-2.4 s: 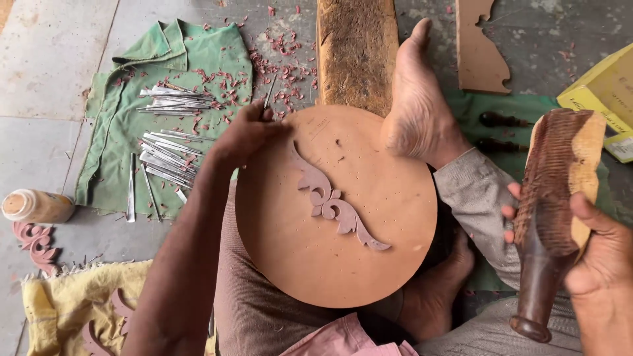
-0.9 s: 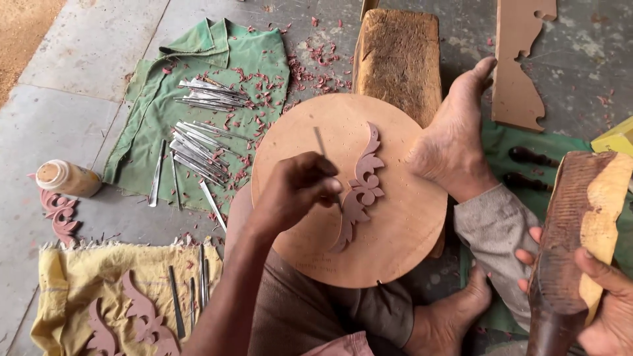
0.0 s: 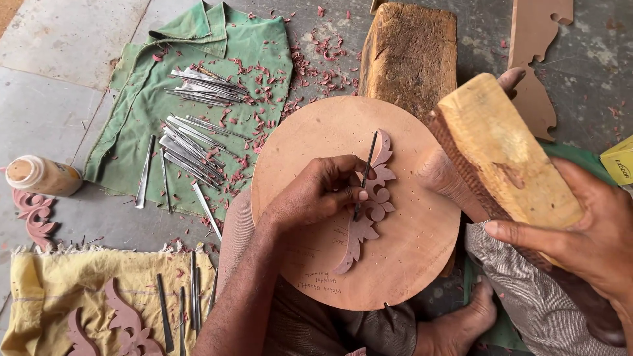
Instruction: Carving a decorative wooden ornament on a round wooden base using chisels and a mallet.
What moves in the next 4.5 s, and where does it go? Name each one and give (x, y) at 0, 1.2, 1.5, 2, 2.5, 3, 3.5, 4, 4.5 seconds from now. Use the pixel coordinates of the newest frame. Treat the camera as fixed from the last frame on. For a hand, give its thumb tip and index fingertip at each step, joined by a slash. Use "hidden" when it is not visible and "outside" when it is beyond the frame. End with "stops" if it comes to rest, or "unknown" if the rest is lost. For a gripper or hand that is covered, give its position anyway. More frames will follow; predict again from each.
wooden mallet: (519, 178) (474, 116) (470, 111) (452, 132) (432, 144) (456, 99) (454, 122) (572, 191) (607, 266)
thin dark steel chisel: (366, 173) (364, 170) (361, 169) (355, 173) (349, 180) (348, 180) (353, 192) (325, 242) (297, 293)
left hand: (367, 197)/(373, 182) (363, 196)/(364, 184) (363, 195)/(360, 186) (361, 197)/(357, 191) (357, 199)/(354, 194) (355, 203)/(349, 200) (361, 216)/(351, 213) (247, 224)/(255, 214) (292, 283)/(290, 284)
right hand: (494, 229)/(508, 176) (457, 188)/(482, 111) (457, 184)/(474, 109) (455, 179)/(460, 104) (447, 180)/(449, 107) (441, 171)/(446, 98) (455, 183)/(450, 105) (565, 248)/(553, 217) outside/(596, 232)

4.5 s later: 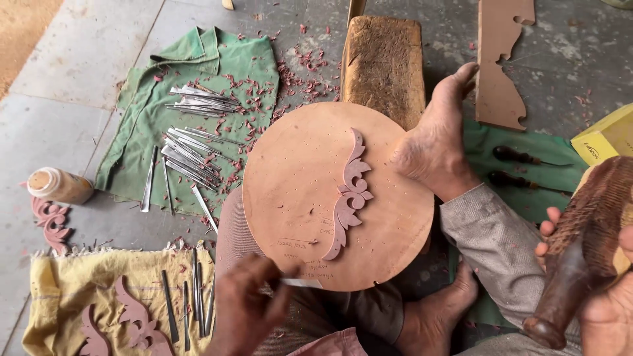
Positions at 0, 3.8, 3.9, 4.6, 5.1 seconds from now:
wooden mallet: (589, 242) hidden (544, 224) (583, 246) (583, 252)
left hand: (288, 273)/(287, 275) (187, 325)/(183, 320) (189, 326)/(186, 320) (392, 210)/(386, 199) (395, 210)/(393, 198)

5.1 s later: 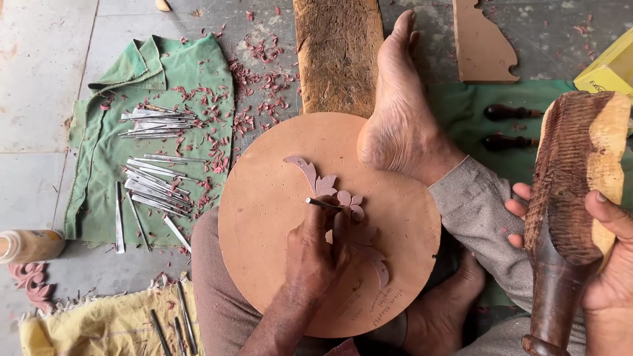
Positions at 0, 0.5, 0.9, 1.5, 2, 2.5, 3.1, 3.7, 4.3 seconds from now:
wooden mallet: (574, 208) (509, 152) (430, 189) (447, 185) (440, 188) (457, 178) (458, 191) (459, 189) (469, 197)
steel gouge chisel: (325, 205) (335, 201) (335, 202) (335, 202) (346, 203) (357, 204) (363, 199) (370, 194) (319, 183)
left hand: (344, 215)/(338, 203) (350, 213)/(346, 210) (354, 220)/(350, 203) (345, 211)/(345, 198) (348, 218)/(354, 208) (344, 213)/(353, 199) (335, 214)/(356, 194) (340, 219)/(366, 192) (340, 204)/(330, 201)
right hand: (594, 196)/(544, 178) (485, 224)/(535, 147) (446, 201)/(426, 174) (466, 212)/(450, 156) (452, 210)/(435, 172) (461, 232)/(480, 161) (472, 236)/(483, 169) (473, 230)/(478, 166) (487, 241)/(496, 165)

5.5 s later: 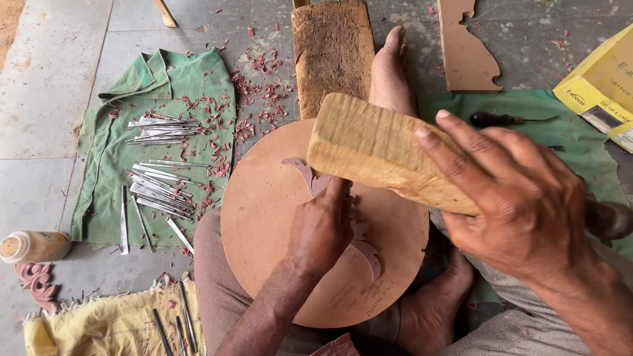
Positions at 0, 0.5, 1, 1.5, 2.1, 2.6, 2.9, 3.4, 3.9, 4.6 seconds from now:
wooden mallet: (420, 163) (429, 149) (444, 168) (435, 167) (454, 168) (463, 172) (516, 180) (546, 210) (518, 194) (437, 188)
steel gouge chisel: hidden (341, 182) (336, 173) (357, 190) (365, 184) (369, 185) (339, 167) (312, 187) (331, 191) hidden
left hand: (348, 206)/(345, 182) (343, 202)/(342, 191) (339, 194)/(340, 185) (343, 205)/(354, 184) (347, 209)/(358, 189) (347, 210)/(357, 192) (334, 199)/(338, 187) (330, 201)/(327, 188) (341, 209)/(337, 197) (346, 214)/(353, 190)
right hand: (446, 197)/(427, 139) (443, 205)/(453, 127) (465, 213)/(459, 137) (465, 204)/(455, 144) (474, 217)/(488, 138) (480, 223)/(496, 151) (495, 234)/(530, 163) (515, 255)/(528, 214) (498, 255)/(522, 193) (453, 222)/(460, 165)

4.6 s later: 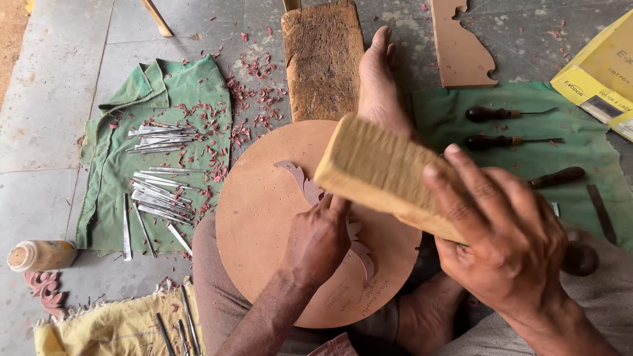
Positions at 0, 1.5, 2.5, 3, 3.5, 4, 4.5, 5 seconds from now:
wooden mallet: (420, 188) (426, 192) (518, 185) (551, 204) (546, 204) (546, 194) (547, 192) (418, 172)
pink carved floral ornament: (352, 227) (352, 227) (352, 227) (313, 216) (311, 223) stops
steel gouge chisel: hidden hidden (221, 211) (208, 192) (212, 160) (293, 167) (306, 168) (313, 188)
left hand: (338, 216)/(344, 192) (327, 215)/(351, 190) (212, 202)/(224, 199) (217, 189)/(215, 189) (230, 164)/(229, 162) (309, 188)/(305, 172) (304, 193)/(313, 185) (317, 211)/(314, 195)
right hand: (439, 221)/(440, 164) (448, 226)/(442, 167) (489, 244)/(519, 189) (551, 212)/(524, 183) (545, 222)/(517, 187) (540, 223)/(512, 188) (534, 220)/(521, 180) (437, 223)/(452, 128)

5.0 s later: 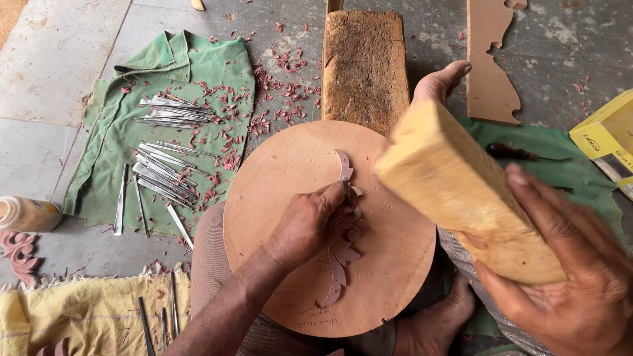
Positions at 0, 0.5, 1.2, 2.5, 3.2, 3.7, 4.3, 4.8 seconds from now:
wooden mallet: (475, 203) (437, 195) (460, 189) (443, 212) (467, 214) (453, 212) (457, 216) (449, 229)
left hand: (347, 217)/(347, 201) (334, 231)/(344, 218) (341, 224)/(350, 205) (337, 240)/(349, 221) (343, 211)/(353, 208) (338, 239)/(342, 224) (340, 235)/(349, 205) (349, 239)/(351, 232)
right hand: (480, 257)/(527, 168) (443, 238)/(452, 182) (469, 243)/(514, 176) (470, 243)/(464, 199) (482, 252)/(505, 194) (461, 249)/(502, 208) (475, 248)/(479, 208) (465, 231)/(470, 214)

